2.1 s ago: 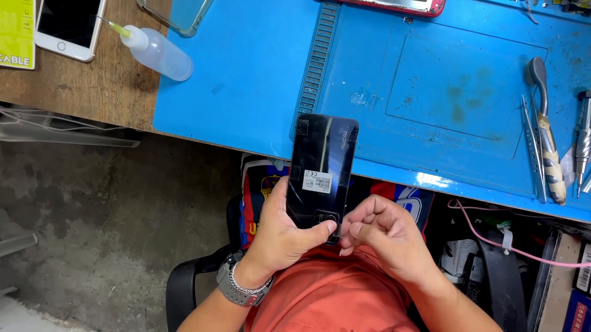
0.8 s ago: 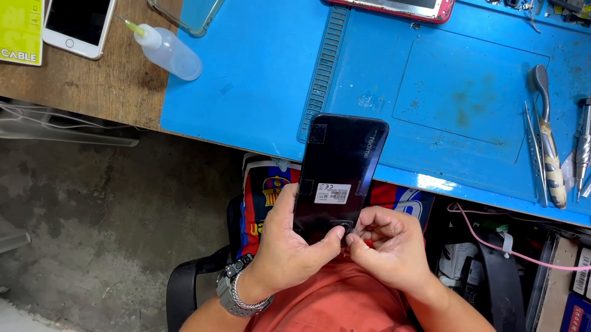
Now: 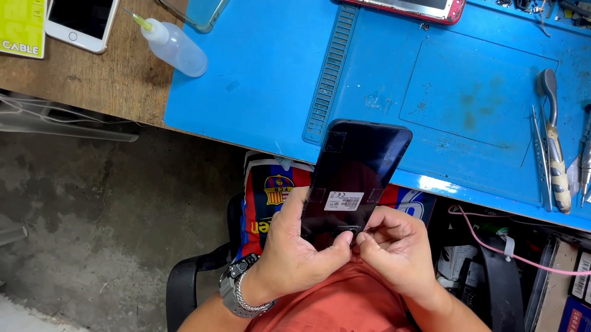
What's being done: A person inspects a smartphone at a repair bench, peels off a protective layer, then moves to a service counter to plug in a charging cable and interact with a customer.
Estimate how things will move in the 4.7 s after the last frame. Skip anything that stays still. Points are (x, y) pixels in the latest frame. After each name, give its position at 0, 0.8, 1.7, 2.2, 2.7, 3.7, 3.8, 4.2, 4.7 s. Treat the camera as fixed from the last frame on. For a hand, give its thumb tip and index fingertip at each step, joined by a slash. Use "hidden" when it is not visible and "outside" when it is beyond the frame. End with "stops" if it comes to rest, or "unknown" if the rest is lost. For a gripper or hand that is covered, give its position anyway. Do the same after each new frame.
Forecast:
black Realme smartphone: (352, 184) (341, 189) (257, 278) (254, 272) (256, 251) (317, 177) (320, 176) (369, 226) (332, 244)
left hand: (347, 236)/(332, 195) (346, 233)/(333, 194) (302, 264)/(317, 257) (266, 252)/(305, 259) (281, 234)/(307, 243) (348, 208)/(349, 194) (350, 206)/(352, 197) (350, 241)/(340, 240) (318, 237)/(344, 213)
right hand: (357, 233)/(358, 236) (360, 236)/(367, 243) (348, 270)/(358, 252) (350, 262)/(353, 257) (342, 254)/(347, 239) (366, 222)/(388, 174) (366, 223)/(386, 175) (390, 238)/(386, 216) (350, 272)/(331, 256)

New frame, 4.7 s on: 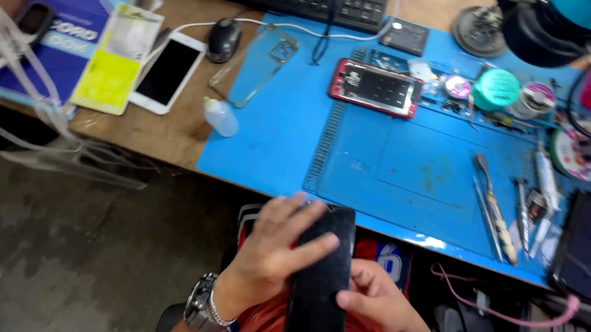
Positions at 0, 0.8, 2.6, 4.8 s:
black Realme smartphone: (322, 267) (318, 284) outside hidden
left hand: (312, 256)/(333, 239) outside/(301, 314) outside unknown
right hand: (336, 294)/(321, 284) outside/(316, 304) outside unknown

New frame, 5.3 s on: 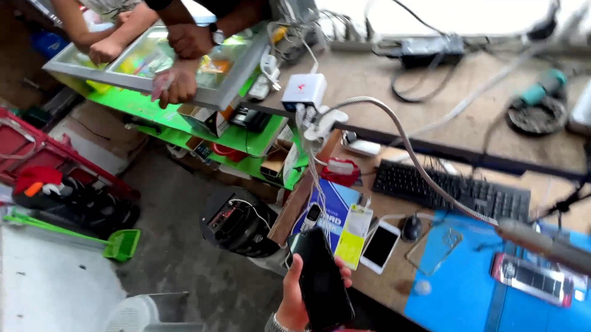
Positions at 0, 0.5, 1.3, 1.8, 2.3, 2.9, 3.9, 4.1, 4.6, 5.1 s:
black Realme smartphone: (320, 279) (273, 280) (169, 288) (185, 246) (178, 243) (179, 240) (177, 236) (177, 238) stops
white multi-head charging cable: hidden (309, 214) (253, 243) (247, 244) (219, 255) (221, 258) (212, 278) (210, 277) (209, 278) (212, 283)
left hand: (295, 255)/(340, 264) (260, 254)/(297, 280) (157, 268)/(204, 266) (165, 234)/(186, 223) (160, 230)/(180, 223) (158, 229)/(179, 221) (156, 225)/(179, 214) (158, 225)/(181, 215) (150, 231)/(175, 217) (153, 231)/(183, 216)

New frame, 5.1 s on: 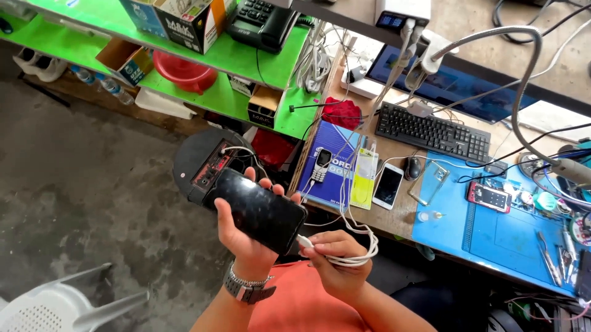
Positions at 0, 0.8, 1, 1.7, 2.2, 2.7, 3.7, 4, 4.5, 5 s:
black Realme smartphone: (258, 210) (265, 207) (257, 216) (219, 225) (218, 212) (236, 200) (190, 219) (180, 232) (263, 241) (192, 240)
white multi-head charging cable: (356, 256) (456, 65) (437, 32) (426, 23) (376, 138) (336, 234) (305, 227) (320, 230) (317, 227) (289, 221)
left hand: (220, 200)/(251, 173) (242, 186)/(264, 172) (234, 198)/(255, 180) (197, 210)/(215, 190) (191, 201)/(212, 177) (206, 184)/(228, 167) (166, 215)/(182, 187) (159, 229)/(176, 200) (252, 236)/(270, 207) (156, 236)/(186, 203)
right hand: (308, 251)/(316, 247) (421, 46)/(424, 88) (397, 6)/(396, 24) (391, 1)/(397, 3) (344, 136)/(339, 132) (295, 233)/(297, 226) (310, 249)/(318, 261) (342, 251)/(334, 239) (315, 251)/(304, 241) (327, 243)/(321, 224)

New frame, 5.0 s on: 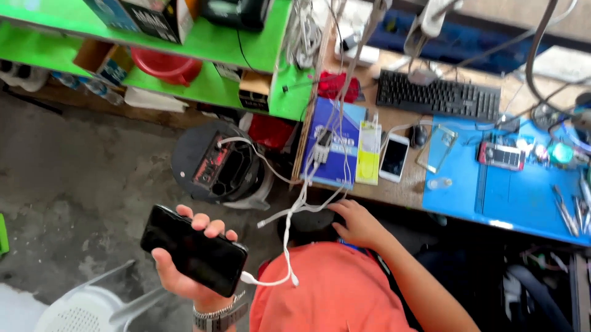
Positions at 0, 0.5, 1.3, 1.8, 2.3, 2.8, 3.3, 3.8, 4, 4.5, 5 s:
black Realme smartphone: (195, 250) (164, 296) (86, 318) outside (92, 288) (189, 237) (220, 242) (226, 192) (258, 144) (169, 103) (157, 130)
white multi-head charging cable: (291, 217) (287, 231) (312, 235) (284, 219) (287, 223) (274, 222) (292, 239) (320, 224) (312, 211) (229, 123) (258, 152)
left hand: (157, 252)/(182, 213) (117, 310)/(142, 256) outside/(49, 286) outside/(5, 316) (36, 317)/(68, 250) (126, 242)/(211, 204) (163, 238)/(232, 202) (155, 185)/(238, 147) (197, 126)/(269, 101) (114, 81)/(185, 64) (108, 93)/(144, 103)
right hand: (335, 225)/(327, 207) (304, 209)/(296, 203) (379, 194)/(358, 194) (366, 213)/(364, 207) (352, 229)/(348, 215) (345, 243)/(348, 240) unknown

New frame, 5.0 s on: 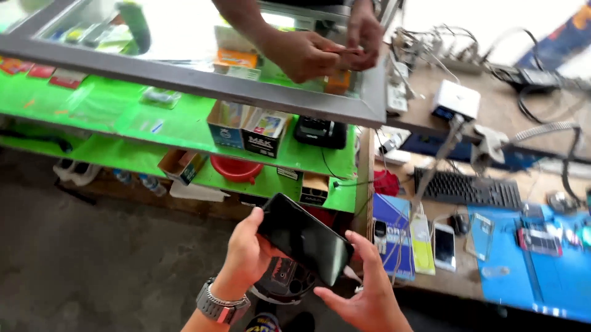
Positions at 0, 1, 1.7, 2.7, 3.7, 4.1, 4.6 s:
black Realme smartphone: (304, 240) (238, 50) (240, 54) (252, 55) (246, 51) stops
white multi-head charging cable: (395, 258) (392, 139) (394, 90) (379, 77) (382, 72) (387, 74) (386, 75)
left hand: (259, 209)/(284, 216) (202, 34)/(218, 37) (207, 63)/(224, 39) (229, 61)/(254, 48) (218, 62)/(242, 41) stops
right hand: (318, 290)/(351, 236) (379, 143)/(382, 133) (393, 99)/(398, 102) (377, 81)/(371, 105) (384, 86)/(373, 107) stops

